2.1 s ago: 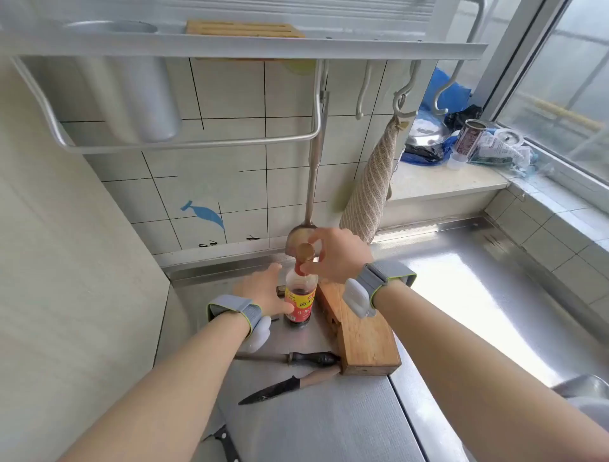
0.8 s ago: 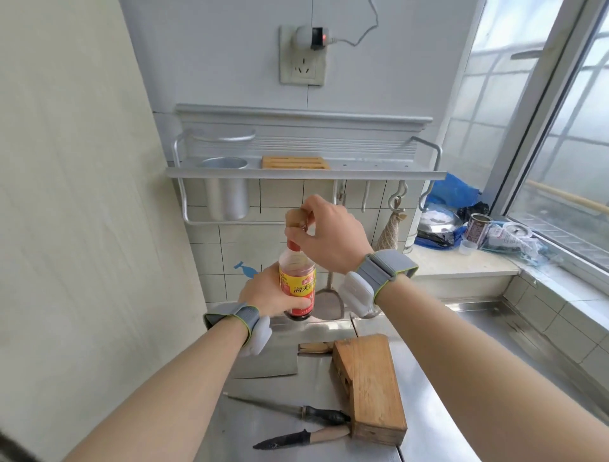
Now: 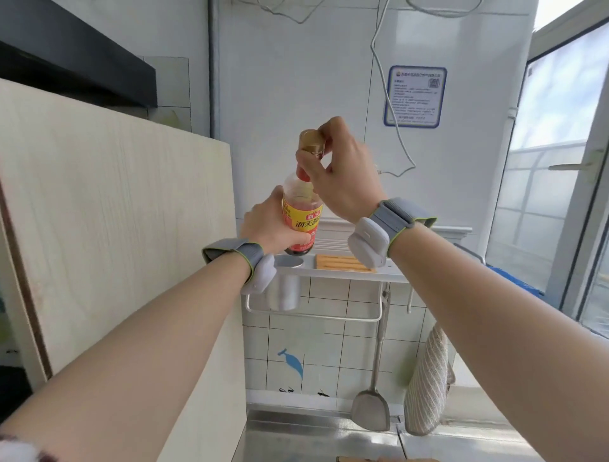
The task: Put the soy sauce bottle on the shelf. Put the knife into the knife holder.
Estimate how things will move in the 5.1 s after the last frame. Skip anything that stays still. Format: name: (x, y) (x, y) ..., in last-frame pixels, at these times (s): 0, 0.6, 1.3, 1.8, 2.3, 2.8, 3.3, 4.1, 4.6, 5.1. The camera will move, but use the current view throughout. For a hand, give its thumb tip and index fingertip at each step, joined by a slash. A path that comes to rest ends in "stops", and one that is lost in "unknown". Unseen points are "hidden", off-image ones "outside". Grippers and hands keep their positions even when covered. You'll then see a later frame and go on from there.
soy sauce bottle with yellow label: (303, 202) (292, 203) (290, 238) (288, 251) stops
left hand: (314, 235)/(293, 197) (305, 227)/(284, 208) (306, 236)/(283, 221) (298, 236)/(286, 231) (298, 236)/(279, 228) (329, 274)/(325, 271) (384, 397)/(392, 393) outside outside outside
right hand: (305, 153)/(319, 145) (294, 156)/(303, 151) (289, 192)/(295, 191) (284, 208)/(290, 208) (301, 216)/(306, 208) (372, 265)/(374, 275) (451, 371)/(452, 392) outside outside outside

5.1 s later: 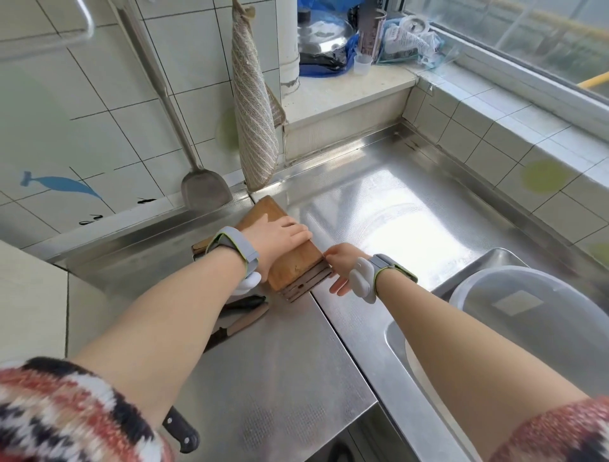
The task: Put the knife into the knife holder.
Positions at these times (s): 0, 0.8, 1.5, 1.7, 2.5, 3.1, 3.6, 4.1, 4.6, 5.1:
wooden knife block: (288, 255) (281, 238) (256, 239) (256, 238) (254, 238) (251, 239) (254, 242) (257, 247) stops
honing steel with black handle: (238, 305) (238, 305) (238, 305) (238, 305) (206, 313) (202, 294) (88, 158) (162, 127) (205, 145) (249, 196)
left hand: (262, 275)/(308, 232) (286, 261)/(259, 195) (260, 262)/(228, 206) (260, 262)/(227, 207) (228, 307)/(238, 297) (196, 293)/(210, 279) (82, 157)/(76, 158) outside/(73, 22) (94, 7)/(177, 84) (250, 141)/(249, 157)
right hand: (331, 264)/(324, 270) (294, 181)/(292, 177) (264, 194)/(255, 176) (265, 194)/(255, 177) (268, 196)/(260, 180) (265, 196)/(256, 180) (276, 205)/(257, 182) (271, 207)/(257, 186) (272, 206)/(260, 185) (271, 210)/(260, 177)

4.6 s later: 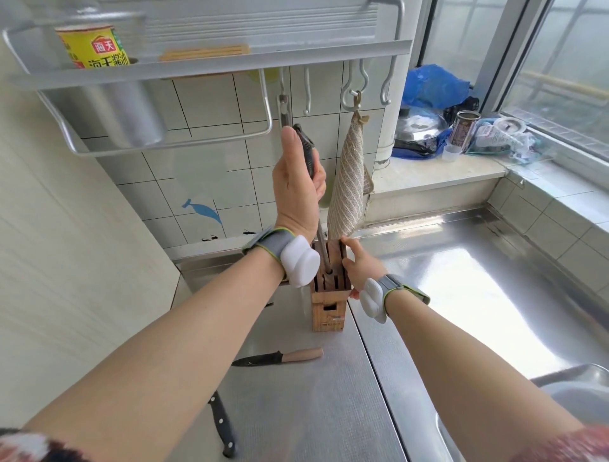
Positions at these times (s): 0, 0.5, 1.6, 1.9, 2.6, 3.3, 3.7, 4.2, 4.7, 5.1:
honing steel with black handle: (316, 205) (334, 246) (330, 257) stops
small black-bladed knife with tan handle: (279, 357) (279, 357) (279, 357) (279, 357) (283, 358) (266, 280) (262, 243) (290, 250) (301, 248) (315, 265)
left hand: (290, 131)/(318, 171) (352, 209)/(344, 218) (331, 254)/(340, 236) (294, 293)/(292, 283) (295, 352)/(302, 343) (266, 279)/(265, 270) (271, 205)/(274, 208) (270, 194)/(284, 227) (291, 203)/(302, 231) (311, 233)/(319, 253)
right hand: (348, 257)/(341, 239) (347, 261)/(343, 233) (345, 263)/(341, 237) (344, 264)/(341, 237) (344, 263)/(339, 238) (344, 263)/(337, 236) (346, 266)/(338, 236) (346, 270)/(337, 236) (345, 261)/(339, 235) (346, 264)/(340, 237)

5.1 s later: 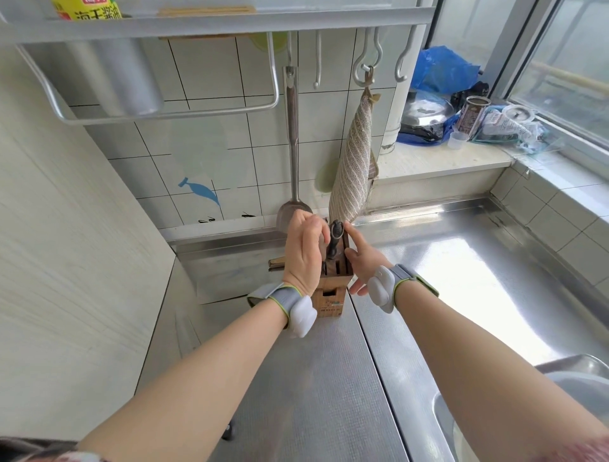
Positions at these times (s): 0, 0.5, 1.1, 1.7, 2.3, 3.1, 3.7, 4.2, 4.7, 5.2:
small black-bladed knife with tan handle: (322, 250) (333, 274) stops
chef's knife with black riveted handle: (228, 432) (228, 432) (228, 432) (200, 380) (217, 321) (274, 139) (289, 155) (319, 161) (332, 194) (254, 224)
left hand: (318, 216)/(325, 237) (330, 237)/(329, 250) (227, 368)/(249, 366) (217, 377)/(228, 375) (246, 316)/(255, 308) (231, 39)/(275, 85) (262, 75)/(296, 114) (333, 83)/(344, 134) (347, 151)/(351, 176) (325, 203)/(323, 197)

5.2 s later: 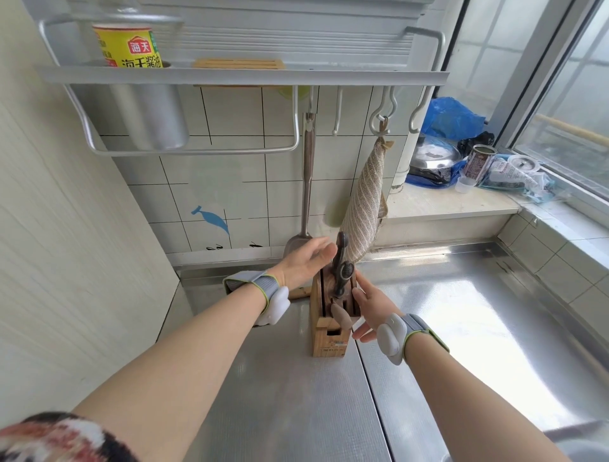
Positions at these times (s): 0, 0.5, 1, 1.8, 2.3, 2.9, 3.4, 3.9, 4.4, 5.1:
wooden knife block: (333, 314) (328, 315) (278, 323) (271, 318) (273, 316) (275, 317) (278, 318) (278, 320) stops
cleaver with wooden handle: (297, 294) (297, 294) (261, 296) (221, 297) (214, 298) (246, 274) (269, 247) (292, 224) (295, 220) (294, 243)
left hand: (339, 246)/(333, 235) (323, 330)/(312, 262) (268, 337)/(270, 269) (260, 339)/(260, 274) (261, 337)/(261, 273) (271, 333)/(265, 272) (271, 330)/(267, 273) (269, 330)/(266, 274) (269, 334)/(266, 276) (265, 335)/(265, 274)
right hand: (356, 287)/(348, 266) (350, 290)/(341, 270) (291, 297)/(289, 279) (295, 306)/(290, 297) (299, 305)/(298, 297) (287, 258)/(289, 251) (289, 212)/(291, 206) (317, 150)/(317, 130) (333, 111)/(335, 84) (334, 142)/(337, 116)

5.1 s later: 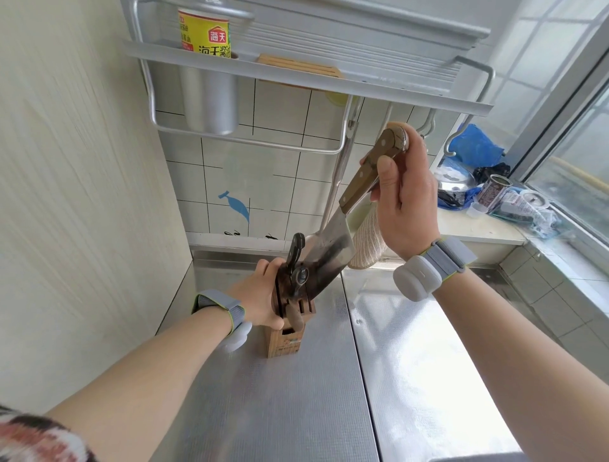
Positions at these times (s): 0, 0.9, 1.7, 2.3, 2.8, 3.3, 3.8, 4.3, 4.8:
wooden knife block: (290, 312) (290, 314) (293, 317) (359, 318) (417, 315) (435, 296) (449, 283) (454, 278) (453, 277)
cleaver with wooden handle: (333, 240) (312, 256) (502, 234) stops
left hand: (280, 322)/(285, 265) (282, 321)/(285, 266) (295, 314)/(293, 278) (363, 322)/(363, 278) (424, 319)/(423, 273) (442, 295)/(439, 260) (458, 283)/(453, 247) (461, 278)/(455, 243) (463, 280)/(452, 232)
right hand: (390, 154)/(394, 130) (323, 243)/(324, 224) (329, 320)/(321, 289) (376, 328)/(374, 290) (439, 330)/(431, 295) (450, 306)/(448, 278) (465, 290)/(462, 268) (471, 286)/(468, 265) (474, 289)/(469, 269)

